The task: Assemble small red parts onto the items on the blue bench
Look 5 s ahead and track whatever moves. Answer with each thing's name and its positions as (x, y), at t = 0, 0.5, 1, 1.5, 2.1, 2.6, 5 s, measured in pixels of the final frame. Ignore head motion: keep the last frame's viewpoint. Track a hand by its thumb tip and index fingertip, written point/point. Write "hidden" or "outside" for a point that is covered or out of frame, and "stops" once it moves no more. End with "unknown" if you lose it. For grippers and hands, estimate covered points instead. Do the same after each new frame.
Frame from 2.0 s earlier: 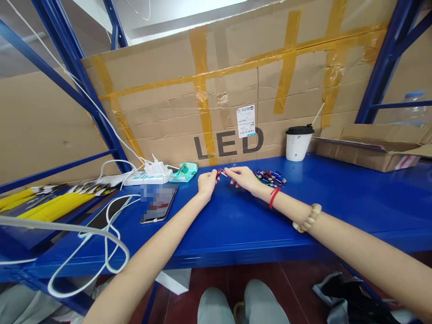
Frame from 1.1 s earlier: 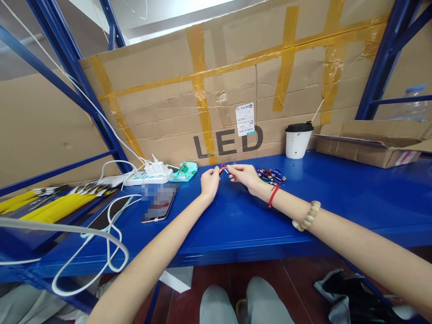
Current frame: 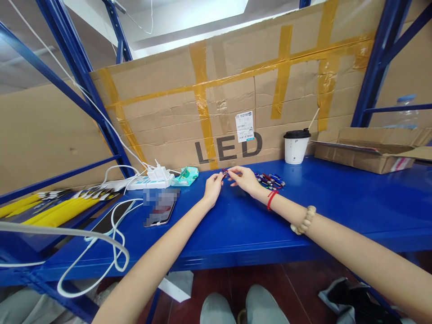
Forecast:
small red metal-tipped piece: (225, 173) (227, 172) (223, 177) (220, 180) (222, 178) (225, 172) (222, 177)
left hand: (224, 169)/(224, 179) (222, 171)/(223, 180) (222, 170)/(222, 182) (220, 173)/(217, 184) (220, 173)/(219, 183) (224, 169)/(226, 181) unknown
right hand: (226, 173)/(225, 174) (227, 172)/(228, 172) (222, 179)/(219, 176) (219, 186)/(220, 189) (223, 181)/(222, 189) (229, 168)/(226, 174) (225, 177)/(223, 183)

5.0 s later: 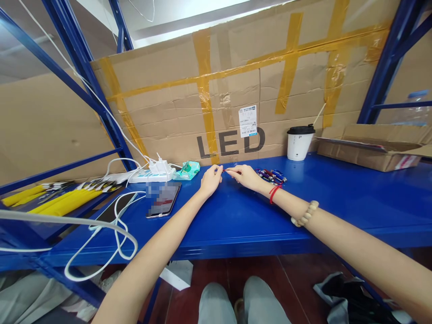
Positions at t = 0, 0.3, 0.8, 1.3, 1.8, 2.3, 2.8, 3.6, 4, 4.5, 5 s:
small red metal-tipped piece: (224, 171) (225, 174) (225, 172) (228, 175) (227, 173) (226, 174) (222, 166) (231, 164) hidden hidden hidden
small blue metal-tipped piece: hidden hidden hidden hidden hidden hidden hidden hidden (232, 182) (227, 182) (214, 171)
right hand: (227, 172)/(224, 177) (225, 176)/(226, 184) (225, 176)/(224, 182) (225, 179)/(229, 185) (227, 173)/(229, 181) (234, 160)/(231, 166) (241, 163)/(243, 169) (230, 156)/(229, 164) (237, 156)/(234, 163) (233, 179)/(233, 181) (228, 184)/(226, 183)

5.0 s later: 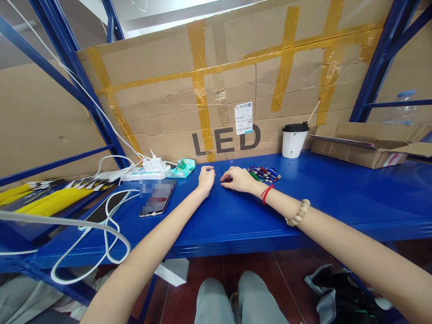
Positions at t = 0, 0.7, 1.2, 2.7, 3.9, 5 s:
small red cylindrical piece: (227, 179) (234, 173) (233, 162) (205, 167) hidden (216, 172)
right hand: (223, 182)/(221, 181) (235, 177)/(233, 177) (232, 164)/(229, 160) (228, 178)/(229, 175) (225, 174)/(226, 175) (218, 171)/(217, 172)

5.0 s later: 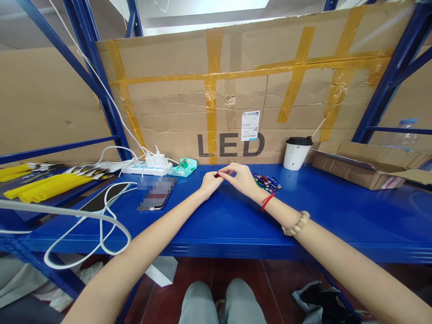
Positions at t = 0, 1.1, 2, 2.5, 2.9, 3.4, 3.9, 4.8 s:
left hand: (224, 178)/(227, 177) (223, 179)/(227, 178) (219, 175)/(215, 177) stops
right hand: (220, 173)/(219, 174) (221, 175)/(218, 177) (238, 179)/(239, 180) (236, 182)/(236, 183) (232, 184)/(231, 185) (230, 184)/(230, 185) stops

